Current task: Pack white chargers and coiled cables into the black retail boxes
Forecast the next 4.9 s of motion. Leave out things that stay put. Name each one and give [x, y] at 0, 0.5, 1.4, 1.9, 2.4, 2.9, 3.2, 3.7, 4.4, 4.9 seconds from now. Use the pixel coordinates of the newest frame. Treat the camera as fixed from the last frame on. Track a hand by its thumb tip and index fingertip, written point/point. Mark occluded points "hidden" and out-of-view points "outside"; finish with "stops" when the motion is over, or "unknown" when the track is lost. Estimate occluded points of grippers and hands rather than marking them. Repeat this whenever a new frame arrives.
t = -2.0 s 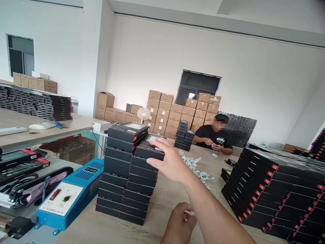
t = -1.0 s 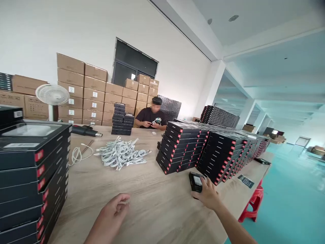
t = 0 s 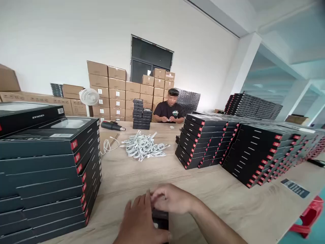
black retail box: [159, 218] [142, 227] [145, 200] [145, 205] [146, 200] [145, 204] [152, 198] [147, 194] [120, 203] [120, 203]
left hand: [165, 231]/[154, 195] [144, 211]/[131, 184] [148, 209]/[143, 179] [156, 206]/[159, 183] [153, 201]/[157, 179] [156, 206]/[164, 184] [156, 205]/[164, 177] [155, 198]/[159, 175] [156, 205]/[164, 191] [164, 224]/[164, 200]
right hand: [157, 216]/[145, 210] [157, 196]/[155, 187] [161, 188]/[157, 181] [160, 203]/[154, 186] [163, 194]/[160, 177] [163, 200]/[158, 185] [170, 189]/[163, 174] [166, 179]/[166, 184] [166, 174]/[164, 178] [157, 158]/[155, 154]

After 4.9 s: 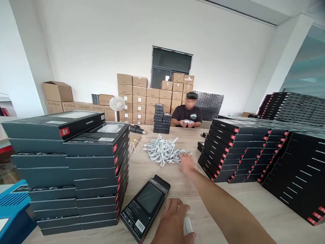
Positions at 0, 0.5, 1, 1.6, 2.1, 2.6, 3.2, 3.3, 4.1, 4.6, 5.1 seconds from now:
coiled white cable: [182, 158] [183, 169] [188, 184] [189, 184] [198, 175] [186, 187] [191, 196] [189, 193] [183, 195] [169, 187] [180, 194]
coiled white cable: hidden [181, 160] [184, 170] stops
right hand: [179, 162]/[177, 158] [188, 160]/[189, 164] [193, 183]/[192, 184] [193, 183]/[198, 190] [197, 176]/[196, 178] [186, 196]/[189, 192] [195, 181]/[192, 186] [196, 178]/[192, 186] [190, 189]/[186, 185] [196, 192]/[195, 200] [189, 191]/[190, 197]

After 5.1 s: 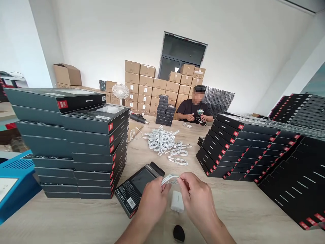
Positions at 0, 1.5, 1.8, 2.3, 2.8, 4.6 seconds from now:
clear tray with white charger: [178, 215] [178, 215] [178, 213] [174, 188] [168, 173] [170, 174]
coiled white cable: [170, 180] [181, 184] [203, 180] [197, 173] [176, 182] [178, 190]
left hand: [169, 184]/[165, 192] [186, 186]/[184, 190] [177, 198]/[166, 207] [170, 195]/[167, 195] [174, 180]/[165, 179] [174, 182]/[165, 183]
right hand: [179, 178]/[180, 184] [185, 167]/[182, 164] [210, 158]/[202, 173] [198, 167]/[195, 161] [180, 176]/[178, 160] [173, 190]/[173, 184]

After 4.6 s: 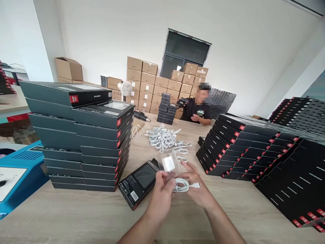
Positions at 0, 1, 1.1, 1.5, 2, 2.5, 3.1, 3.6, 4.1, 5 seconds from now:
clear tray with white charger: [172, 171] [167, 169] [168, 169] [169, 165] [168, 173] [167, 173] [172, 181] [166, 183] [169, 183] [161, 179]
coiled white cable: [181, 185] [173, 179] [174, 181] [173, 174] [173, 182] [172, 184] [175, 194] [169, 197] [172, 195] [164, 191]
left hand: [177, 177]/[168, 178] [172, 170]/[163, 175] [173, 171]/[163, 174] [178, 178]/[168, 171] [174, 172]/[170, 163] [171, 170]/[167, 161] [179, 177]/[172, 163] [172, 177]/[168, 166] [173, 177]/[165, 161] [164, 175]/[163, 160]
right hand: [175, 185]/[175, 180] [180, 176]/[178, 166] [181, 172]/[178, 167] [181, 174]/[178, 163] [176, 179]/[175, 172] [181, 169]/[181, 171] [178, 170]/[172, 164] [175, 177]/[167, 166] [178, 174]/[171, 164] [172, 176]/[167, 161]

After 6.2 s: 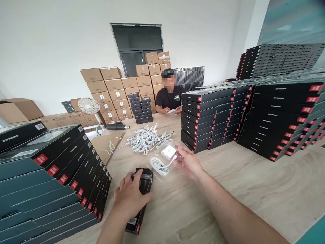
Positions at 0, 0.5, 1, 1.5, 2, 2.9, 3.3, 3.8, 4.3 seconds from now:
black retail box: [138, 200] [141, 197] [134, 198] [144, 193] [150, 189] [141, 192] [148, 185] [150, 182] [153, 185]
clear tray with white charger: [164, 159] [162, 153] [157, 164] [158, 169] [160, 167] [141, 177] [146, 181] [148, 187] [149, 189]
coiled white cable: [159, 166] [153, 158] [151, 172] [153, 180] [157, 176] [143, 191] hidden hidden hidden
left hand: [149, 191]/[142, 171] [152, 193]/[147, 165] [145, 198]/[140, 165] [147, 207]/[147, 165] [153, 189]/[133, 165] [130, 186]/[126, 163] [134, 184]/[142, 177] [139, 182]/[142, 178] [139, 181]/[145, 176]
right hand: [177, 147]/[176, 147] [175, 150]/[176, 144] [172, 155]/[169, 146] [167, 174]/[162, 166] [168, 159]/[165, 159] [158, 164]/[160, 158] [162, 162]/[163, 159] [160, 174]/[157, 172] [160, 171]/[158, 172]

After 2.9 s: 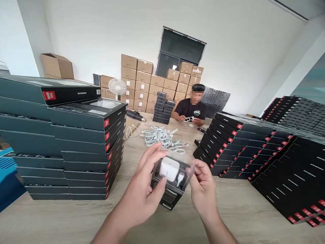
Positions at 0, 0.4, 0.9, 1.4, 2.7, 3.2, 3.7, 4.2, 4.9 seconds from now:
black retail box: [169, 188] [173, 184] [170, 182] [175, 186] [98, 107] [100, 98] stops
clear tray with white charger: [172, 174] [174, 179] [170, 185] [176, 189] hidden hidden hidden hidden hidden
black retail box: outside outside outside outside outside outside outside outside [166, 197]
left hand: [163, 178]/[168, 155] [165, 178]/[173, 174] [162, 177]/[166, 174] [168, 176]/[174, 174] [155, 180]/[159, 175] [163, 186]/[165, 172] [168, 184]/[171, 177] [178, 184]/[174, 191] [158, 168]/[159, 165]
right hand: [188, 168]/[188, 164] [192, 168]/[192, 165] [185, 178]/[183, 175] [189, 176]/[187, 176] [103, 82]/[105, 78] [68, 114]/[66, 84] unknown

